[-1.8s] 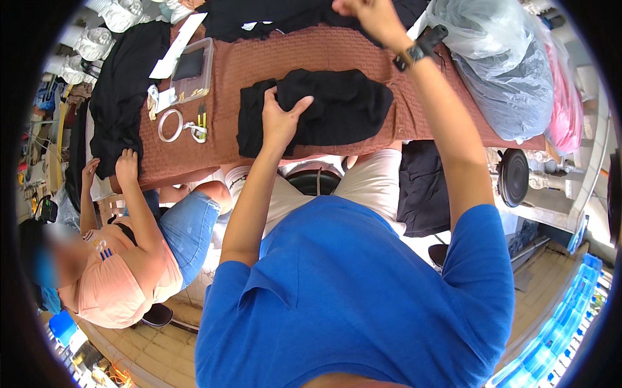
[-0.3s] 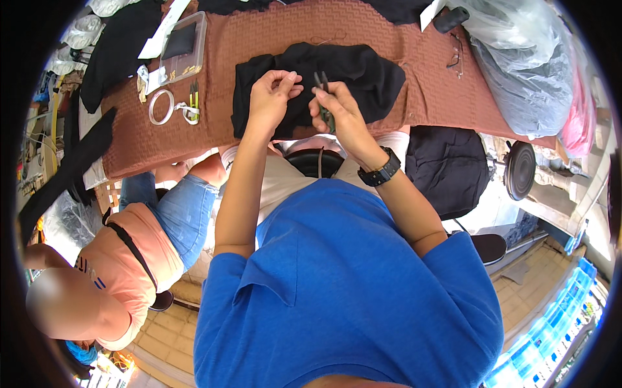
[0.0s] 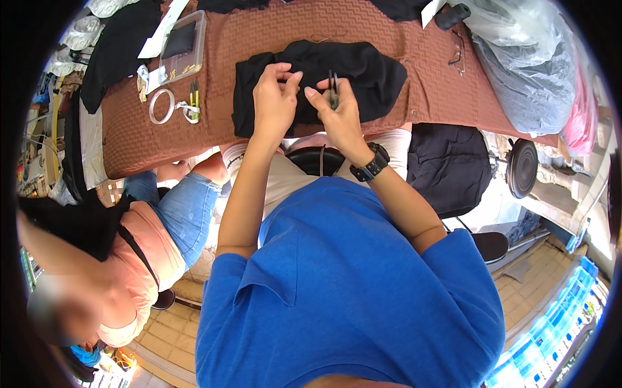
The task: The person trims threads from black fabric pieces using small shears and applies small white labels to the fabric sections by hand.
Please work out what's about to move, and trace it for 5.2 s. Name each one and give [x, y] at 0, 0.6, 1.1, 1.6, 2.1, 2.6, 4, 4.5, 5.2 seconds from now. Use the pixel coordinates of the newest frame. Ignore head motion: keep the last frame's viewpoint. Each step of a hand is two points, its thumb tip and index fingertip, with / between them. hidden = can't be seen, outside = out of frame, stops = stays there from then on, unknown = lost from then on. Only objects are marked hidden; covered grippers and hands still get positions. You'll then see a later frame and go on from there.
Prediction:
green thread snips: [333, 92] [313, 103] [308, 93] [310, 94] [312, 94] [328, 84] [392, 42] stops
left hand: [301, 73]/[292, 72] [287, 68]/[292, 72] [287, 72]/[292, 73] [291, 73]/[296, 74] [292, 73]/[299, 75] [277, 71]/[279, 70] [171, 67]/[172, 39] [287, 66]/[298, 31] [296, 71]/[296, 59]
right hand: [312, 90]/[316, 89] [317, 82]/[300, 104] [311, 81]/[301, 104] [310, 79]/[303, 101] [312, 79]/[303, 98] [325, 88]/[322, 91] [441, 23]/[440, 20] [312, 64]/[305, 56] [316, 72]/[311, 64]

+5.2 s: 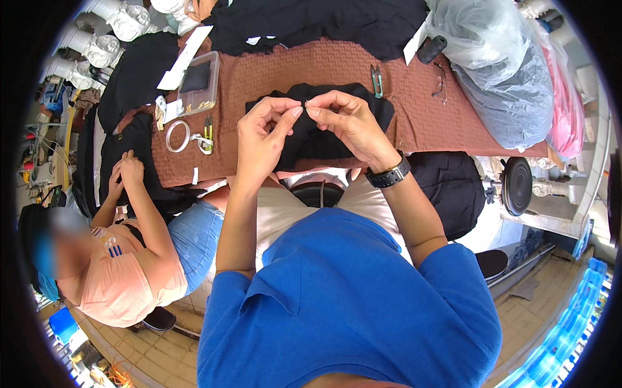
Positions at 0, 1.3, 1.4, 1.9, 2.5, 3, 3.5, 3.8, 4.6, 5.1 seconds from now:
left hand: [297, 111]/[296, 101] [292, 110]/[291, 103] [292, 112]/[291, 107] [301, 115]/[298, 115] [307, 118]/[307, 116] [312, 117]/[310, 114] [290, 139]/[286, 138] [276, 152]/[273, 151] [330, 196]/[335, 177] [306, 186]/[308, 170]
right hand: [313, 112]/[308, 105] [308, 105]/[300, 97] [306, 107]/[301, 101] [314, 118]/[313, 113] [317, 119]/[318, 115] [315, 123]/[314, 115] [392, 81]/[388, 81] [448, 80]/[446, 78] [397, 77]/[395, 74] [393, 75]/[400, 72]

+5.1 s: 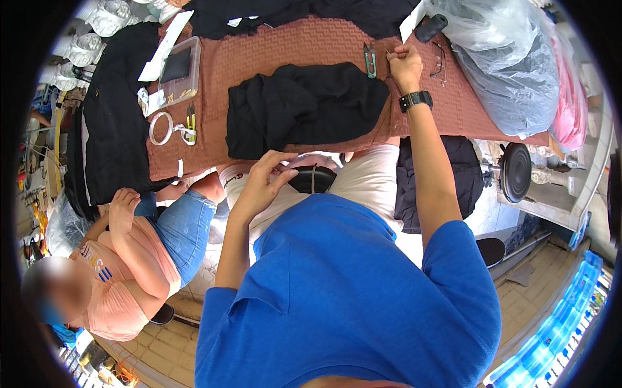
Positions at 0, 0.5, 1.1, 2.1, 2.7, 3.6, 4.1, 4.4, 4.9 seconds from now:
black fabric piece: [305, 108] [305, 108] [286, 98] [261, 48] [263, 14] [283, 93] stops
left hand: [295, 173]/[297, 156] [254, 131]/[249, 120] [207, 76]/[226, 73] [107, 79]/[114, 67] [127, 66]/[127, 46] [338, 75]/[336, 61] [340, 82]/[336, 61] stops
right hand: [389, 54]/[397, 51] [381, 47]/[397, 45] [346, 52]/[327, 47] [419, 5]/outside outside [348, 63]/[344, 57] [343, 66]/[342, 63] [343, 65]/[343, 62] [349, 69]/[350, 67]

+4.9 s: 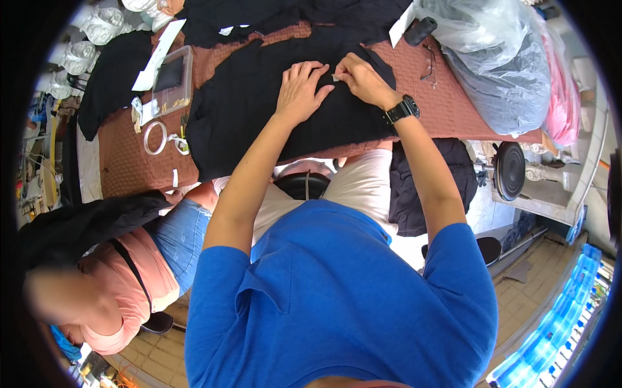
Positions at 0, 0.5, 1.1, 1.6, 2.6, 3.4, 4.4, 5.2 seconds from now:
black fabric piece: [272, 101] [272, 101] [272, 101] [272, 101] [272, 101] [272, 101] [294, 101] [258, 101]
small white label: [336, 78] [335, 79] [346, 64] [344, 71] [404, 2] hidden hidden hidden
black thread spool: [420, 31] [420, 31] [420, 31] [420, 31] [393, 46] [402, 43] stops
left hand: [331, 88]/[326, 68] [330, 89]/[328, 76] [330, 75]/[326, 69] [332, 78]/[330, 71] [273, 123]/[271, 108] [273, 124]/[270, 110] [209, 161]/[197, 158] [231, 112]/[256, 106]
right hand: [340, 75]/[341, 72] [339, 74]/[339, 72] [350, 80]/[351, 65] [348, 88]/[350, 71] [399, 34]/[408, 2] [414, 35]/[413, 37] [390, 116]/[397, 112] [229, 219]/[220, 213]

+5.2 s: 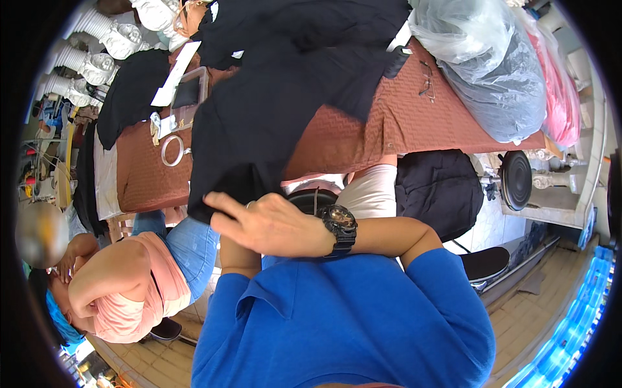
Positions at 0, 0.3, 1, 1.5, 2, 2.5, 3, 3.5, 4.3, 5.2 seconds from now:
black fabric piece: [267, 121] [286, 129] [295, 116] [283, 138] [266, 104] [249, 122] [271, 96] [263, 82] [248, 118] [280, 139]
left hand: [244, 131]/[266, 126] [239, 141]/[267, 137] [229, 134]/[238, 127] [211, 117]/[211, 101] [188, 121]/[196, 119] [155, 139]/[167, 128] [128, 100]/[141, 95] [119, 99]/[122, 84] [140, 145]/[147, 138] [190, 200]/[194, 193]
right hand: [240, 223]/[232, 218] [269, 196]/[269, 189] [342, 167]/[344, 172] [315, 113]/[320, 105] [337, 46]/[339, 28] [347, 61]/[348, 62] [415, 12]/outside outside [409, 71]/[404, 63] [400, 119]/[403, 117]

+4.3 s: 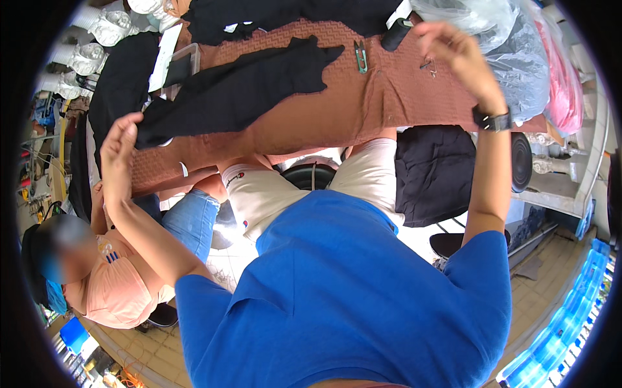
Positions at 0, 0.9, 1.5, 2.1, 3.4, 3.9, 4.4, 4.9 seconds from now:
black fabric piece: [243, 89] [277, 108] [383, 119] [488, 169] [473, 161] stops
black fabric piece: [292, 12] [292, 12] [292, 12] [292, 12] [292, 12] [292, 12] outside outside
left hand: [129, 122]/[136, 114] [182, 176]/[186, 169] [121, 144]/[116, 127] [416, 162]/[417, 156] [396, 158]/[405, 150] outside outside outside
right hand: [415, 40]/[409, 33] [403, 90]/[406, 88] [550, 162]/[552, 144] [538, 162]/[539, 159] [446, 165]/[463, 169] [343, 29]/[347, 13] [319, 2]/outside outside

